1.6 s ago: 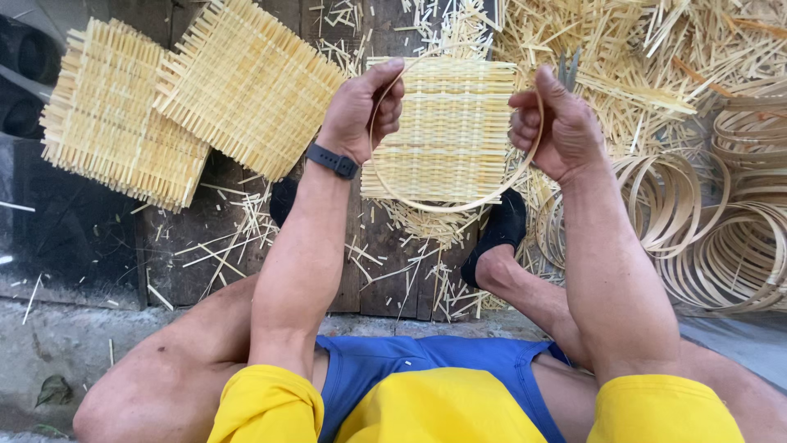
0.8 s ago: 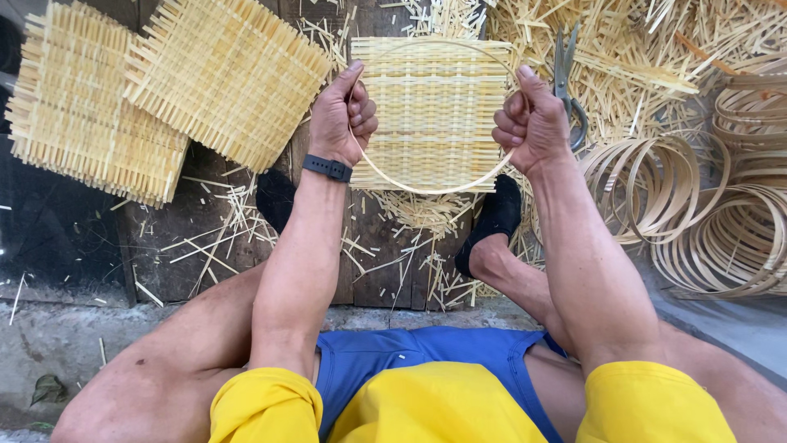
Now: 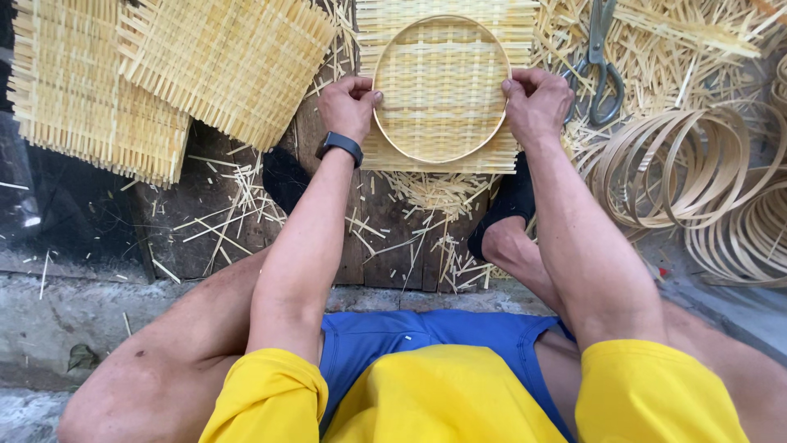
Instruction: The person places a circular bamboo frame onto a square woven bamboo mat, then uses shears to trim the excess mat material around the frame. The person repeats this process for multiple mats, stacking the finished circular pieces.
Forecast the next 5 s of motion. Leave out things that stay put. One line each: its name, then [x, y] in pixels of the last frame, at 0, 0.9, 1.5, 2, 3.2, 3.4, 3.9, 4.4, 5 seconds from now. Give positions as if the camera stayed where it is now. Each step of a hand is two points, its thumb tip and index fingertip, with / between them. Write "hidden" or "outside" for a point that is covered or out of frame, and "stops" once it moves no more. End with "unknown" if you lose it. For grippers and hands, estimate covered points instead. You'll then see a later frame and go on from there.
thin bamboo hoop: [441, 89] [444, 90] [452, 97] [443, 98] [445, 104] [426, 95] [436, 96] [435, 108] [443, 113]
woven bamboo mat: [443, 84] [443, 84] [452, 87] [444, 92] [451, 104] [430, 95] [436, 96] [436, 107] [441, 111]
round wooden mold with handle: hidden hidden hidden hidden [447, 98] [425, 96] [437, 94] [438, 106] [447, 111]
large metal shears: [595, 59] [595, 59] [595, 59] [595, 59] [595, 59] [597, 62] [583, 97] [518, 83] [534, 76]
left hand: [375, 92]/[369, 80] [381, 99]/[374, 92] [453, 30]/[449, 6] [441, 29]/[436, 35] [409, 135]/[421, 123] [391, 135]/[386, 100] [453, 140]/[457, 66] [467, 129]/[418, 64] [434, 142]/[454, 69]
right hand: [509, 81]/[513, 72] [506, 82]/[510, 75] [435, 164]/[424, 94] [432, 105]/[439, 61] [587, 129]/[591, 127] [549, 129]/[582, 112] [541, 149]/[554, 145] [507, 130]/[536, 116] [531, 112]/[548, 105]

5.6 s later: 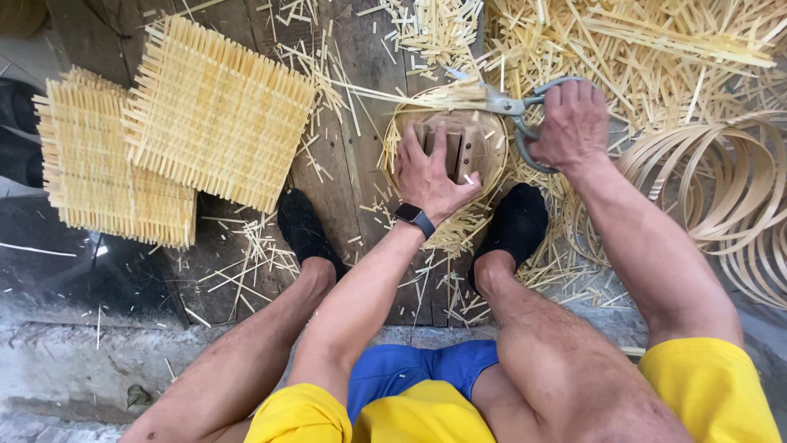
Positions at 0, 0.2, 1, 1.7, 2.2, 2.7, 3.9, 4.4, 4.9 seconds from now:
thin bamboo hoop: [446, 148] [442, 149] [438, 153] [440, 154] [443, 159] [435, 160] [433, 158] [429, 163] [430, 164]
woven bamboo mat: [446, 148] [442, 149] [438, 153] [440, 154] [443, 159] [435, 160] [433, 158] [429, 163] [430, 164]
round wooden mold with handle: [448, 150] [444, 149] [439, 153] [441, 154] [444, 159] [438, 158] [435, 157] [432, 164] [433, 165]
large metal shears: [512, 107] [530, 113] [524, 108] [508, 115] [508, 118] [502, 116] [497, 110] [500, 119] [513, 112]
left hand: [474, 177]/[440, 119] [463, 188]/[449, 125] [474, 169]/[407, 114] [469, 178]/[429, 111] [468, 186]/[438, 115] [444, 202]/[458, 128] [441, 200]/[456, 158] [420, 208]/[450, 180] [426, 211]/[442, 194]
right hand: [548, 121]/[567, 109] [559, 116]/[577, 113] [544, 130]/[576, 114] [535, 140]/[561, 120] [551, 123]/[561, 123] [538, 121]/[559, 117] [532, 118]/[553, 114] [533, 120]/[554, 118] [535, 127]/[559, 126]

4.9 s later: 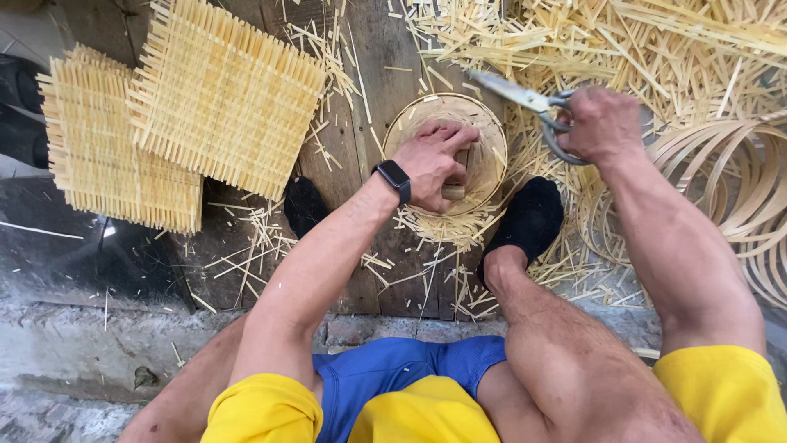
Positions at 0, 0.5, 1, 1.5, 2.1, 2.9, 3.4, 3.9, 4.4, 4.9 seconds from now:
thin bamboo hoop: [444, 155] [455, 163] [457, 162] [462, 160] [461, 140] [476, 123] [425, 130] outside hidden hidden
woven bamboo mat: [444, 155] [455, 163] [457, 162] [462, 160] [461, 140] [474, 121] [425, 130] outside hidden hidden
round wooden mold with handle: [448, 156] [452, 167] [456, 165] [460, 160] [460, 141] [490, 134] [517, 147] [590, 146] [519, 158] [443, 115]
large metal shears: [536, 103] [621, 74] stops
left hand: [438, 204]/[455, 187] [468, 103]/[461, 97] [422, 86]/[414, 91] [408, 139]/[400, 138] [429, 179]/[432, 175] [451, 158]/[444, 126] [361, 106]/[383, 123] [351, 22]/[359, 32] [468, 104]/[475, 120] [291, 132]/[260, 86]
right hand: [556, 120]/[580, 119] [515, 147]/[520, 140] [512, 159]/[518, 155] [517, 160]/[519, 160] [507, 172]/[502, 173] [464, 187]/[529, 117] [529, 180]/[546, 123] [607, 181]/[625, 133] [555, 185]/[549, 134] [500, 140]/[488, 142]

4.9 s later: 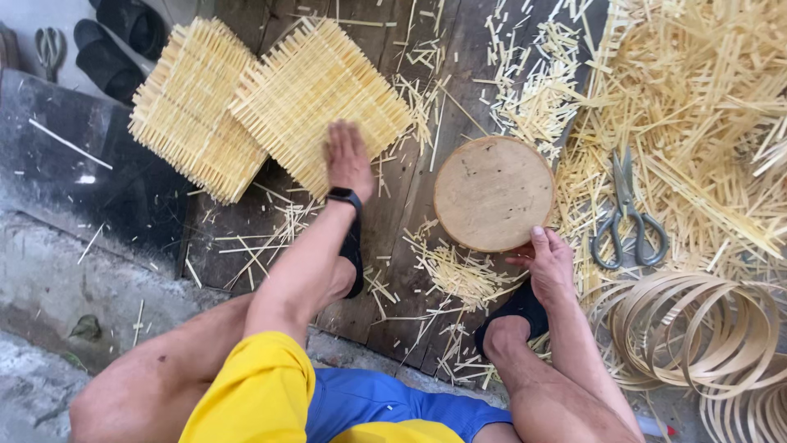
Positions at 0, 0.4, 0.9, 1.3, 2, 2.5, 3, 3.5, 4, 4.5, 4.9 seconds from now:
woven bamboo mat: [321, 108] [321, 97] [501, 184] [506, 188] [513, 176] [511, 187] stops
thin bamboo hoop: hidden hidden hidden hidden hidden [778, 320] outside [705, 275] [575, 236] [519, 216] [510, 225]
left hand: [357, 161]/[354, 116] [356, 139]/[353, 106] [475, 258]/[490, 225] [444, 185]/[437, 173] [461, 175]/[439, 145] [440, 155]/[409, 126] [510, 174]/[499, 144] [565, 204]/[586, 208] [474, 164]/[477, 190] [433, 149]/[432, 179] [430, 151]/[413, 183]
right hand: [536, 228]/[523, 227] [548, 228]/[536, 231] [552, 217]/[565, 206] [557, 223]/[568, 212] [713, 339]/[739, 341] [760, 268]/[774, 285] [737, 321]/[747, 321] [683, 365]/[674, 347] [723, 213]/[683, 257] [650, 205]/[615, 246] [629, 209]/[623, 258]

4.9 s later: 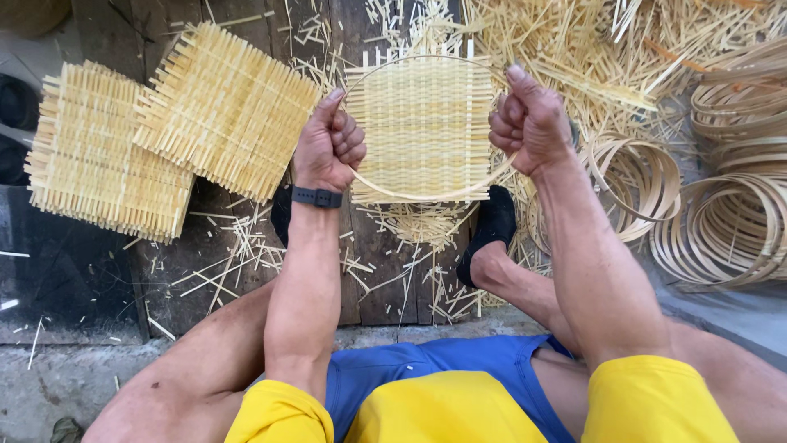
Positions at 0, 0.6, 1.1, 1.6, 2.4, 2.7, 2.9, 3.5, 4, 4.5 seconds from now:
large metal shears: [544, 107] [544, 107] [544, 107] [544, 107] [544, 107] [544, 107] [544, 107] [544, 107] [544, 107] [525, 132]
woven bamboo mat: [418, 127] [418, 127] [418, 127] [418, 127] [441, 126] [448, 121] [441, 125] [433, 133] [425, 152] [393, 157]
thin bamboo hoop: [430, 128] [426, 134] [430, 130] [433, 132] [438, 130] [440, 129] [435, 134] [433, 132] [422, 152] [390, 160]
round wooden mold with handle: hidden hidden hidden hidden hidden hidden hidden hidden [423, 142] [391, 160]
left hand: [335, 89]/[332, 126] [368, 136]/[363, 122] [373, 137]/[366, 129] [377, 136]/[372, 131] [441, 80]/[438, 64] [438, 74]/[435, 72] [436, 75]/[432, 75] [441, 82]/[434, 81] [412, 175]/[424, 168] [409, 180]/[354, 152]
right hand: [515, 70]/[528, 116] [482, 125]/[489, 117] [487, 125]/[489, 118] [488, 127]/[493, 120] [407, 194]/[407, 141] [409, 196]/[410, 147] [429, 143]/[429, 114] [493, 58]/[474, 72] [572, 145]/[577, 147] [523, 173]/[552, 147]

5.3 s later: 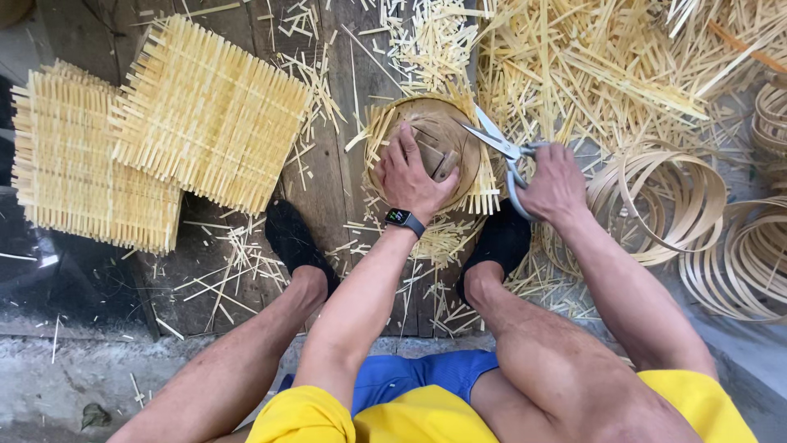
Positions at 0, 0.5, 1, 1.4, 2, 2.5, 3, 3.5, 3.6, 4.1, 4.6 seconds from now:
large metal shears: [510, 151] [504, 140] [513, 140] [512, 138] [495, 134] [491, 137] [497, 142] [505, 144] [494, 135] [491, 137] [501, 139]
woven bamboo mat: [425, 154] [430, 156] [434, 160] [438, 164] [435, 167] [430, 170] [428, 171] [428, 171] [427, 165] [435, 172] [433, 173]
thin bamboo hoop: [423, 154] [430, 156] [433, 160] [437, 164] [434, 167] [430, 171] [428, 171] [427, 171] [427, 166] [434, 173] [432, 174]
round wooden mold with handle: [427, 153] [434, 155] [434, 156] [439, 158] [439, 167] [433, 170] [432, 174] [430, 170] [430, 166] [438, 171] [436, 173]
left hand: [454, 171]/[405, 120] [452, 183]/[422, 116] [462, 188]/[415, 123] [449, 193]/[431, 124] [433, 211]/[455, 141] [461, 192]/[449, 147] [446, 208]/[454, 167] [458, 184]/[414, 131] [458, 182]/[416, 131] [454, 201]/[452, 139] [427, 211]/[466, 166]
right hand: [508, 173]/[540, 155] [530, 152]/[547, 146] [537, 145]/[551, 150] [536, 144]/[546, 142] [532, 141]/[544, 141] [518, 138]/[537, 140] [533, 147]/[543, 147] [524, 147]/[545, 145] [511, 146]/[540, 131] [518, 143]/[537, 126] [522, 143]/[546, 147]

